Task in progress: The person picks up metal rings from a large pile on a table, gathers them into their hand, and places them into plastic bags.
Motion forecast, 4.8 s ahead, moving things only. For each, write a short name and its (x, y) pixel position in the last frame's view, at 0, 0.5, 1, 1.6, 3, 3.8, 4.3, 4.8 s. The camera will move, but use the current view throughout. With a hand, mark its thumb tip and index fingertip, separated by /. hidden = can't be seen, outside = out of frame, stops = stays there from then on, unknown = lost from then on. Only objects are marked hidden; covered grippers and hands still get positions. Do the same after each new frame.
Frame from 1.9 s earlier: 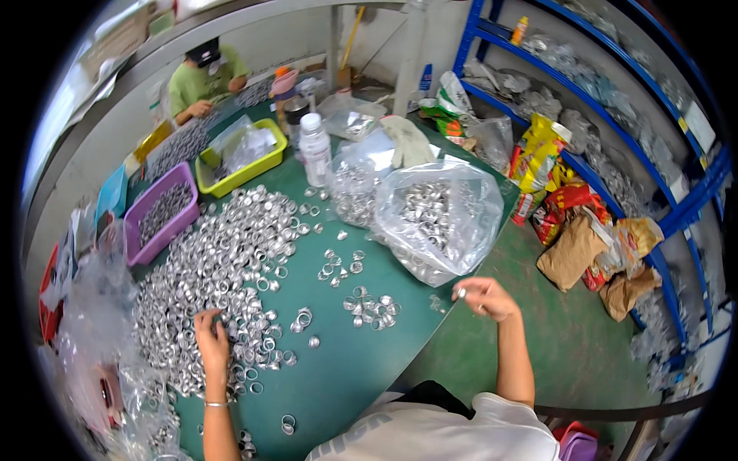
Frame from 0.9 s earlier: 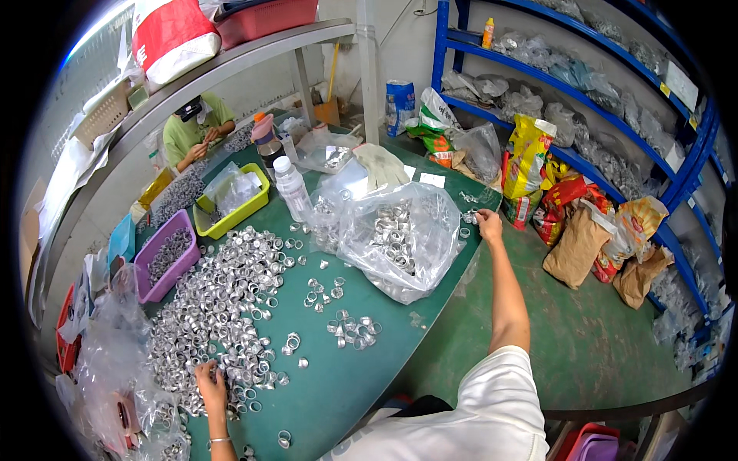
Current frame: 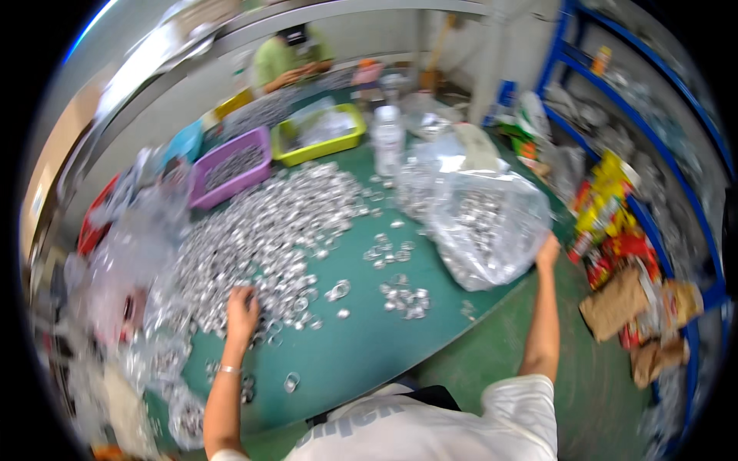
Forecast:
small bunch of silver rings: hidden hidden hidden hidden (483, 237) (389, 290) (370, 300) (339, 294)
left hand: (252, 300)/(252, 291) (248, 303)/(248, 294) (244, 305)/(245, 298) (250, 307)/(251, 301) (255, 309)/(256, 303) (267, 311)/(268, 303) (278, 315)/(279, 304) (278, 301)/(278, 292)
right hand: (538, 233)/(541, 235) (537, 227)/(541, 224) (532, 221)/(538, 217) (536, 215)/(537, 218) (480, 241)/(473, 235) (392, 295)/(386, 289) (373, 304)/(369, 300) (345, 301)/(342, 298)

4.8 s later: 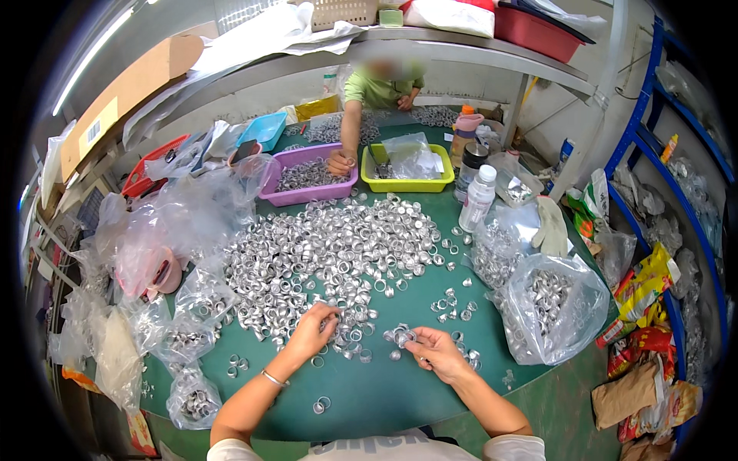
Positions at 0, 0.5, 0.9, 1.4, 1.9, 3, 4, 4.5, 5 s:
small bunch of silver rings: (402, 335) (380, 332) (385, 335) (382, 338) (382, 340) (382, 339) (383, 339) (391, 319) (389, 337)
shiny silver ring: hidden hidden (352, 171) (347, 166) (386, 202) (396, 226) (377, 287) (370, 311) (366, 340)
left hand: (334, 322)/(338, 313) (345, 208)/(341, 196) (358, 175)/(346, 170) (355, 168)/(347, 163) (386, 212)/(383, 190) (396, 242)/(399, 216) (371, 189)/(372, 184) (378, 329)/(380, 303) (363, 353)/(369, 328)
right hand: (406, 344)/(403, 340) (378, 338)/(377, 332) (382, 342)/(381, 332) (380, 346)/(378, 334) (377, 348)/(375, 339) (377, 346)/(376, 339) (378, 346)/(377, 339) (386, 327)/(385, 317) (387, 344)/(383, 331)

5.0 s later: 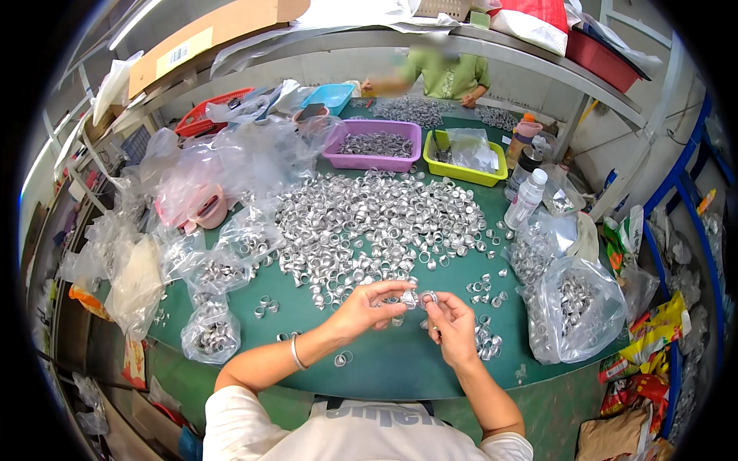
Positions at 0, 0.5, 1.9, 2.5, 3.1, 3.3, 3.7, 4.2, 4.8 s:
small bunch of silver rings: (429, 300) (431, 324) hidden hidden hidden hidden (477, 164) (472, 143) (471, 138)
shiny silver ring: (408, 298) (410, 317) (420, 299) (421, 279) (444, 229) (445, 209) (474, 154) (469, 134) (467, 130)
left hand: (403, 309)/(413, 289) (398, 333)/(406, 304) (416, 301)/(423, 296) (423, 284)/(425, 280) (434, 230)/(438, 231) (433, 206)/(438, 209) (429, 213)/(430, 209) (426, 223)/(431, 213) (426, 224)/(433, 214)
right hand: (426, 306)/(424, 293) (407, 324)/(414, 302) (418, 310)/(423, 280) (422, 290)/(420, 266) (436, 239)/(432, 221) (436, 215)/(434, 200) (472, 148)/(471, 151) (471, 129)/(471, 132) (467, 124)/(470, 130)

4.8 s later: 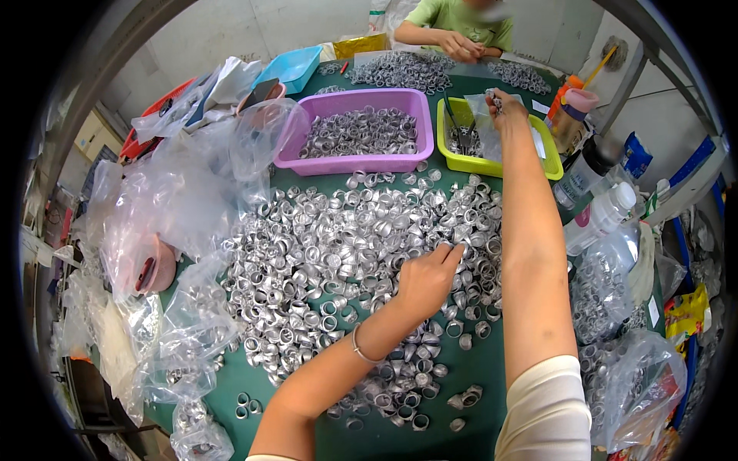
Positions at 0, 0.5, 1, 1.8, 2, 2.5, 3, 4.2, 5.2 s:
small bunch of silver rings: (497, 106) (515, 153) (539, 256) (435, 454) (431, 458) (446, 457) outside (475, 390) (472, 447)
shiny silver ring: (490, 93) (463, 83) hidden hidden hidden hidden hidden hidden hidden
silver metal ring: hidden hidden hidden outside outside outside hidden (441, 391) (440, 444)
left hand: (451, 262)/(461, 247) (449, 265)/(459, 249) (431, 264)/(435, 260) outside outside outside/(409, 441) outside/(434, 448) (443, 395)/(447, 383) (440, 445)/(445, 431)
right hand: (490, 85)/(494, 94) (466, 78)/(471, 86) (528, 219)/(512, 207) (462, 432)/(443, 437) (457, 445)/(435, 442) (434, 459)/(432, 443) (454, 453)/(442, 449) (471, 402)/(469, 382) (466, 456)/(468, 432)

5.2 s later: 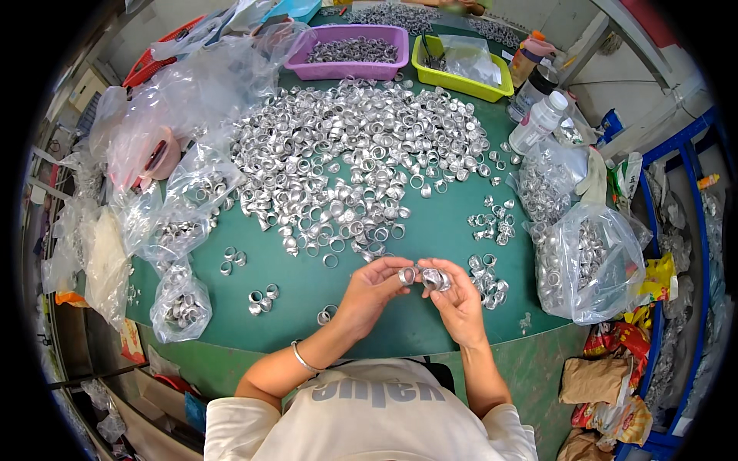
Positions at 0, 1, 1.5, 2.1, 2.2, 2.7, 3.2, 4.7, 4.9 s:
small bunch of silver rings: (436, 279) (429, 289) (516, 263) hidden hidden hidden hidden hidden hidden
silver signet ring: (421, 266) (421, 266) (421, 265) (435, 286) (435, 286) (436, 291) (428, 281) (328, 313) (309, 312)
silver metal ring: (407, 275) (411, 290) (412, 294) (414, 298) (412, 298) (418, 289) hidden (308, 314) hidden
left hand: (406, 273)/(411, 264) (415, 302)/(421, 280) (419, 291)/(420, 258) (420, 276)/(434, 286) (417, 277)/(432, 284) (410, 281)/(426, 281) (413, 284)/(417, 286) (309, 327)/(306, 317) (294, 322)/(287, 310)
right hand: (432, 291)/(431, 260) (423, 294)/(420, 276) (504, 264)/(514, 254) (433, 298)/(435, 273) (434, 293)/(436, 272) (429, 298)/(427, 281) (428, 288)/(424, 287) (341, 322)/(328, 299) (319, 318)/(305, 301)

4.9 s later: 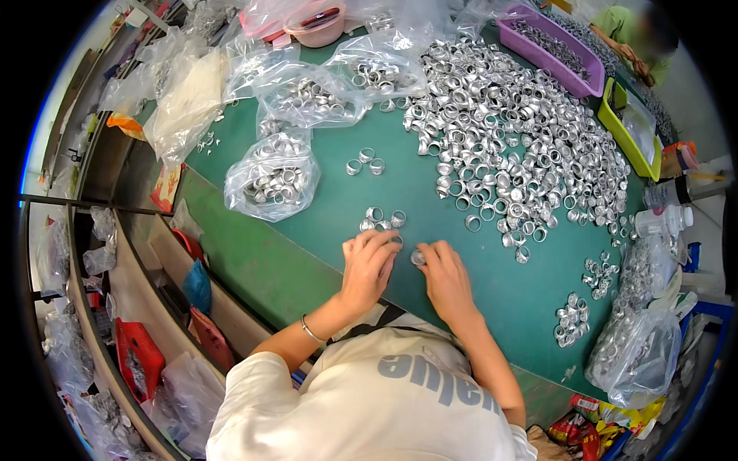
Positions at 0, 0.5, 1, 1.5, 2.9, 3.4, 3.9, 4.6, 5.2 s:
silver signet ring: (419, 258) (501, 244) hidden hidden hidden hidden hidden hidden hidden
handful of silver rings: hidden hidden hidden hidden (557, 263) (544, 246) (552, 250) (561, 251) (536, 274)
left hand: (391, 259)/(398, 243) (412, 251)/(418, 236) (448, 248)/(455, 223) (497, 234)/(515, 217) (490, 258)/(505, 247) (493, 256)/(505, 245) (521, 219)/(530, 201) (511, 208)/(522, 194) (509, 222)/(513, 217)
right hand: (420, 268)/(419, 245) (500, 246)/(498, 240) (512, 249)/(513, 230) (533, 240)/(543, 229) (571, 245)/(557, 242) (536, 236)/(548, 240) (564, 231)/(554, 223) (578, 239)/(571, 232) (544, 251)/(536, 245)

